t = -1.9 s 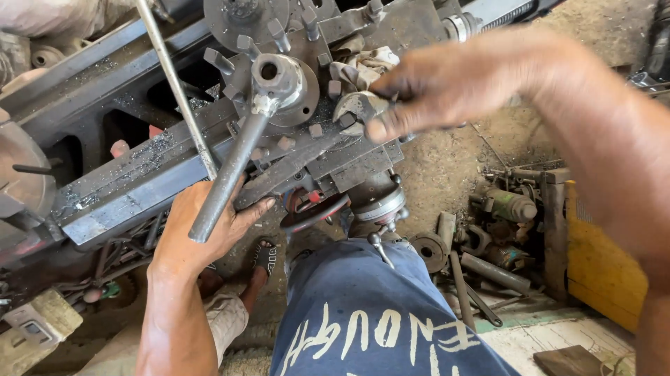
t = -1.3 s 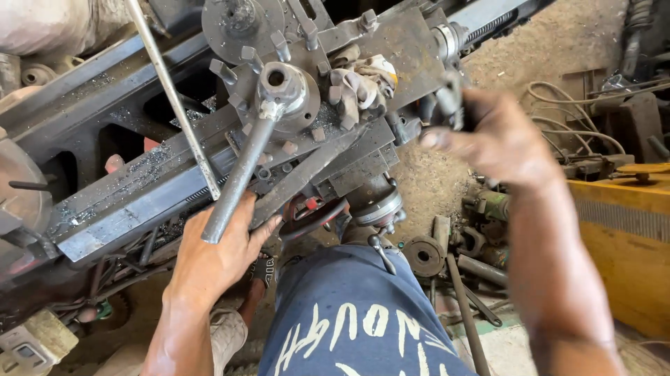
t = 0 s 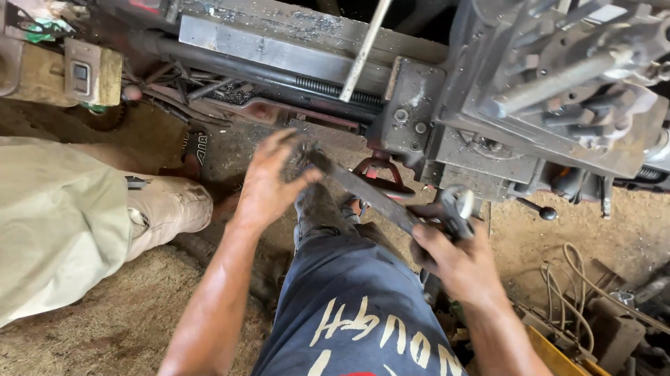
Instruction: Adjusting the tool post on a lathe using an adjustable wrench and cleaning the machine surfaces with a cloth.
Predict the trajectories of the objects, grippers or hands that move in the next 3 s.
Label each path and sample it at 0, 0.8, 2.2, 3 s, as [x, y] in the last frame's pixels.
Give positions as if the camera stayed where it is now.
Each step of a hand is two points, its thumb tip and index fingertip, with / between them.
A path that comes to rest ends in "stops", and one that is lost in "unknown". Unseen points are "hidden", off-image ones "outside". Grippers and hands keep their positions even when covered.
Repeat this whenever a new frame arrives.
adjustable wrench: [453, 221] [342, 168] [329, 202] [333, 185]
long dark steel tool bar: [366, 192] [286, 145] hidden hidden
left hand: [313, 178]/[305, 147] [278, 124]/[276, 141] [195, 92]/[190, 90] [204, 97]/[195, 96]
right hand: [417, 230]/[406, 218] [315, 177]/[318, 180] [316, 203]/[327, 211] [316, 199]/[333, 183]

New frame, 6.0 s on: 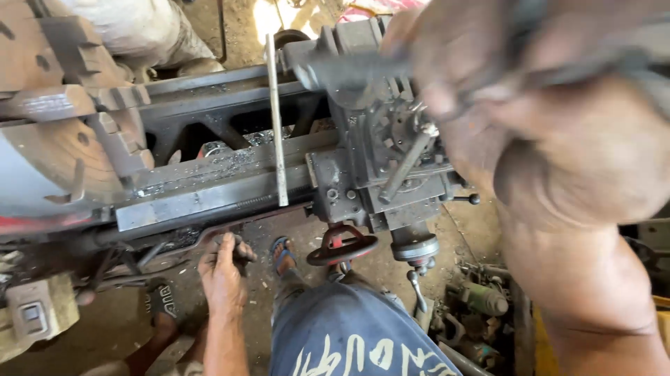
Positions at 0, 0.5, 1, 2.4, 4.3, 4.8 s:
adjustable wrench: [461, 71] [411, 170] [450, 87] [481, 102] hidden [626, 311]
steel tool post locking handle: [408, 165] [408, 165] [408, 165] [408, 165] [443, 137] [443, 159]
left hand: [230, 234]/[237, 241] [211, 251]/[217, 258] [215, 228]/[226, 243] [209, 197]/[213, 215] [459, 190]/[487, 175] [506, 244]/[470, 239]
right hand: [385, 94]/[492, 77] [394, 196]/[370, 206] [528, 84]/[540, 57] [657, 47]/[662, 46] unknown

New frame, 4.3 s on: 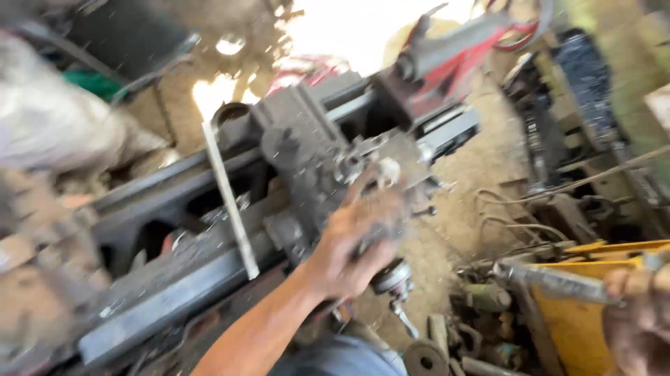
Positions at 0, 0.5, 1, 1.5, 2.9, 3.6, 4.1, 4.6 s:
adjustable wrench: hidden [576, 284] [547, 293] [475, 241] [405, 169] stops
dirty white cloth: [388, 171] [388, 171] [388, 171] [388, 171] [475, 110] [479, 250] [473, 247] [424, 228]
steel tool post locking handle: [356, 188] [367, 204] [383, 190] hidden [351, 132] [351, 132] [351, 132] hidden
left hand: [378, 232]/[401, 210] [434, 265]/[412, 265] [465, 213]/[442, 238] unknown

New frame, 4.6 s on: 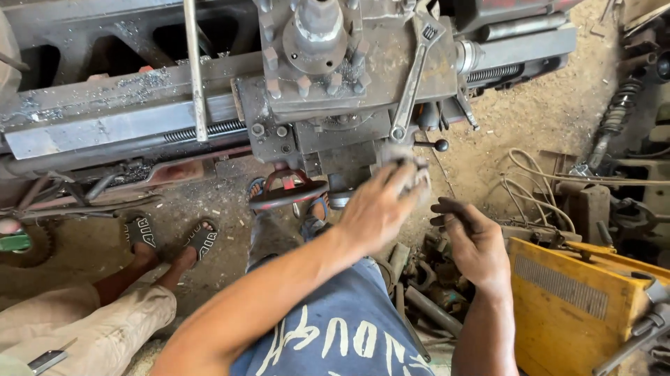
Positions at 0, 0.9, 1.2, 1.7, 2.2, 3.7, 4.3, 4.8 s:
dirty white cloth: [400, 165] [367, 134] [275, 147] [289, 149] [283, 132] [240, 68] [252, 122] [243, 145]
left hand: [400, 198]/[418, 179] [363, 152]/[365, 145] [271, 164]/[264, 156] [269, 159]/[282, 143] [283, 146]/[280, 129] [230, 84]/[232, 74] [254, 150]/[249, 141] [236, 159]/[239, 149]
right hand: [450, 219]/[439, 204] [418, 229]/[410, 215] [415, 236]/[405, 224] [402, 227]/[397, 216] [362, 238]/[365, 229] [349, 262]/[363, 247] [327, 242]/[353, 229] [335, 244]/[351, 232]

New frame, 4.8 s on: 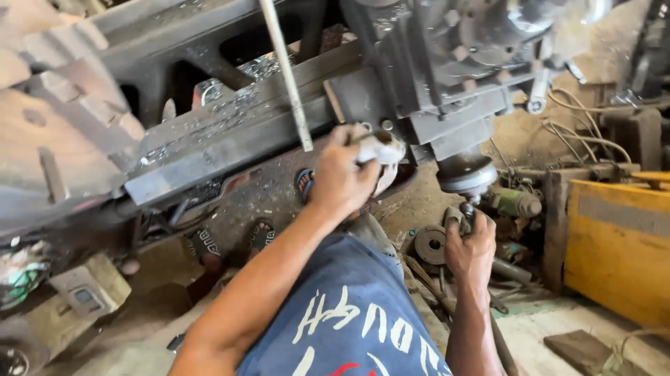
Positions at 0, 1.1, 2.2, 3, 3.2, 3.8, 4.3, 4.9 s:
dirty white cloth: [379, 151] [197, 122] [183, 127] [256, 92] [229, 93] [271, 82] [114, 20] outside
left hand: [374, 166]/[376, 155] [196, 136]/[185, 126] [189, 144]/[164, 133] [250, 107]/[246, 94] [238, 108]/[230, 99] [261, 91]/[265, 86] [141, 29]/[138, 34] outside
right hand: [456, 226]/[468, 212] [455, 227]/[468, 218] [457, 225]/[463, 219] [459, 222]/[459, 223] [458, 222]/[458, 221] [457, 214]/[462, 213] [479, 207]/[489, 200] [556, 136]/[548, 142]

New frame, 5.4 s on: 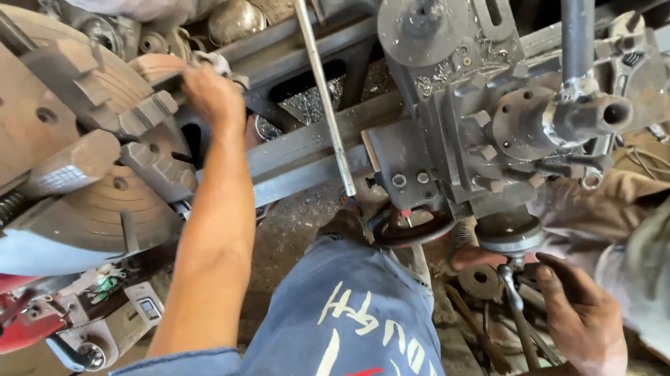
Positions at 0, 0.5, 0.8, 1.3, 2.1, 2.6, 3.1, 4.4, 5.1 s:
dirty white cloth: [213, 65] [228, 74] [310, 50] [359, 108] [394, 213] [420, 222] [449, 213] [446, 247] [526, 352]
left hand: [219, 74]/[209, 67] [248, 94]/[234, 75] [308, 76]/[319, 62] [347, 101]/[348, 108] [397, 241]/[385, 212] [429, 238]/[422, 230] [461, 230]/[458, 223] [434, 264]/[434, 252] [512, 375]/[521, 349]
right hand: [540, 269]/[534, 255] [500, 265]/[497, 247] [472, 279]/[471, 256] [468, 306]/[467, 284] [398, 232]/[393, 209] [432, 318]/[436, 289] outside/[490, 367] outside/[483, 356] [554, 361]/[554, 333]

